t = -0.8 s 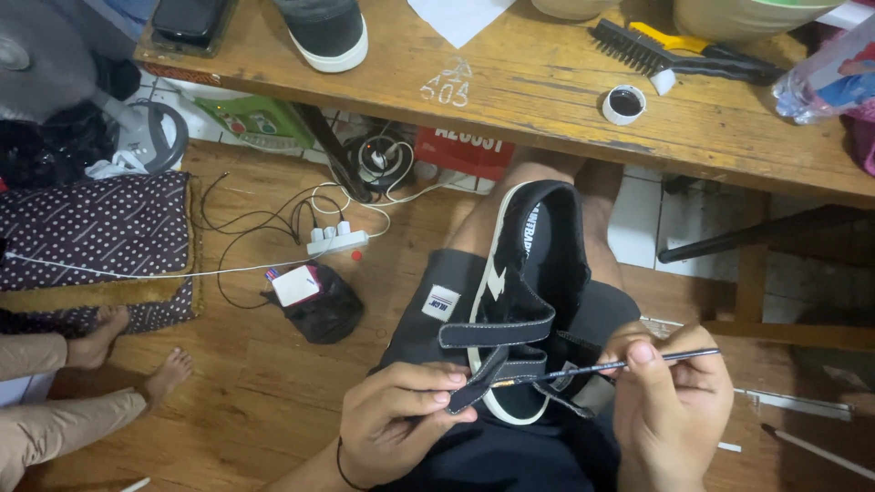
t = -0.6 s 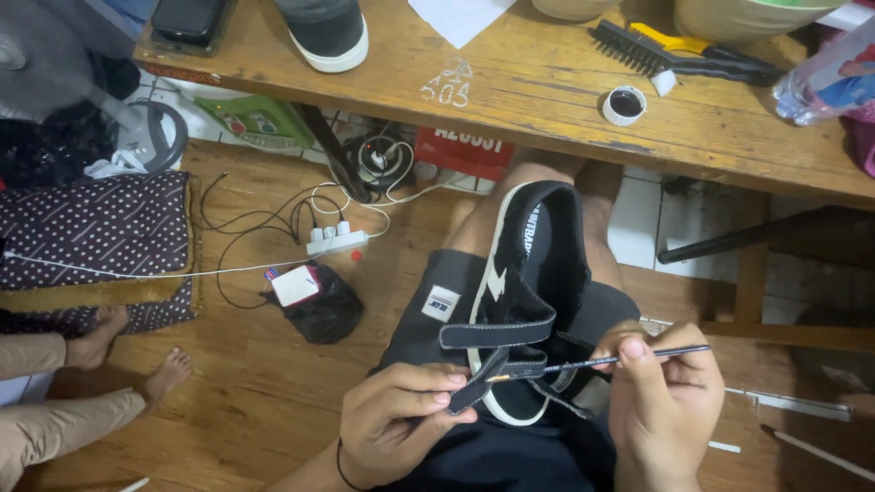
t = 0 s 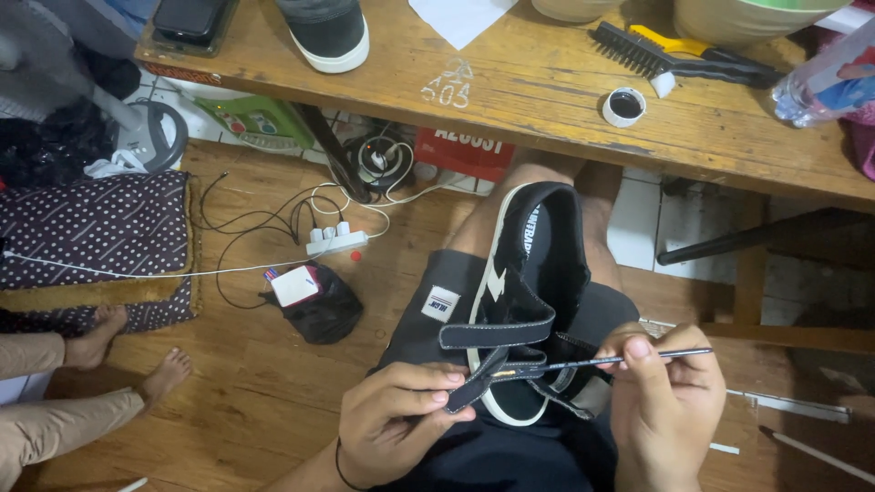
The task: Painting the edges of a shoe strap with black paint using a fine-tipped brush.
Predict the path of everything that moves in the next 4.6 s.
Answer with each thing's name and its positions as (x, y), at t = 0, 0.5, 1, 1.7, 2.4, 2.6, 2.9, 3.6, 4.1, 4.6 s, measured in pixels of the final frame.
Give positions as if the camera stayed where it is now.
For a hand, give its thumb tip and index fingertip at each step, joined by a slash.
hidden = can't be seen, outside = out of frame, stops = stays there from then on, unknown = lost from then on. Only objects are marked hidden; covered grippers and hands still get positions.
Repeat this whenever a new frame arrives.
thin black paintbrush: (599, 362) (598, 367) (605, 356) (757, 256) (656, 310) (643, 314) (629, 313) (630, 315) (630, 312) (641, 312)
left hand: (469, 412)/(444, 404) (466, 410)/(437, 400) (462, 406)/(429, 395) (442, 392)/(427, 377) (489, 396)/(459, 374) (501, 399)/(472, 370) (508, 394)/(506, 358) (547, 384)/(542, 332) (544, 378)/(528, 337) (490, 355)/(494, 348)
right hand: (632, 341)/(645, 370) (632, 346)/(645, 374) (642, 340)/(653, 365) (803, 280)/(801, 284) (697, 328)/(698, 330) (682, 325)/(681, 327) (675, 325)/(675, 327) (674, 327)/(675, 328) (674, 325)/(677, 325) (680, 323)/(681, 321)

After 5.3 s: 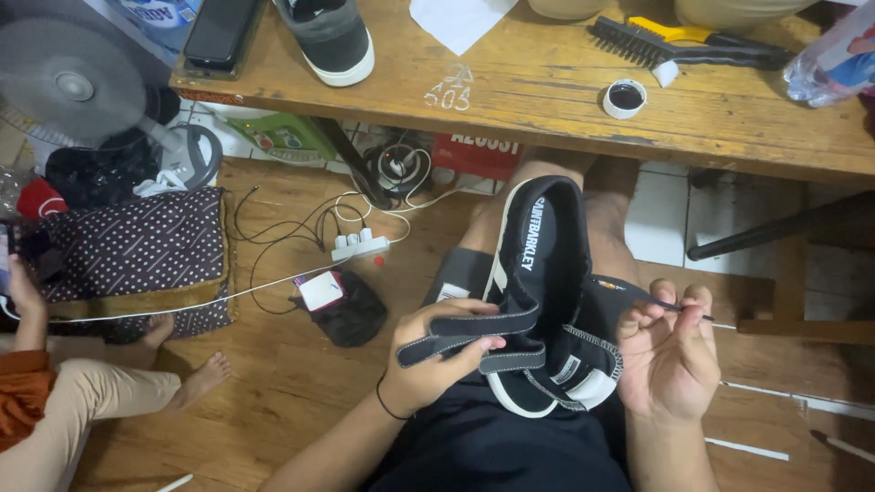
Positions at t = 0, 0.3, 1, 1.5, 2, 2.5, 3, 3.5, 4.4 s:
thin black paintbrush: (651, 302) (673, 293) (741, 111) (719, 110) (785, 105) (700, 317) (578, 372) (559, 365) (561, 362)
left hand: (493, 337)/(497, 335) (493, 340)/(490, 311) (493, 345)/(491, 320) (492, 345)/(485, 325) (494, 344)/(485, 319) (491, 345)/(487, 319) (496, 354)/(499, 331) (490, 354)/(498, 324) (493, 353)/(494, 335)
right hand: (690, 310)/(691, 307) (719, 309)/(725, 305) (764, 110)/(791, 117) (735, 108)/(749, 115) (802, 107)/(833, 121) (708, 321)/(713, 322) (612, 375)/(631, 370) (589, 366)/(603, 365) (593, 361)/(610, 363)

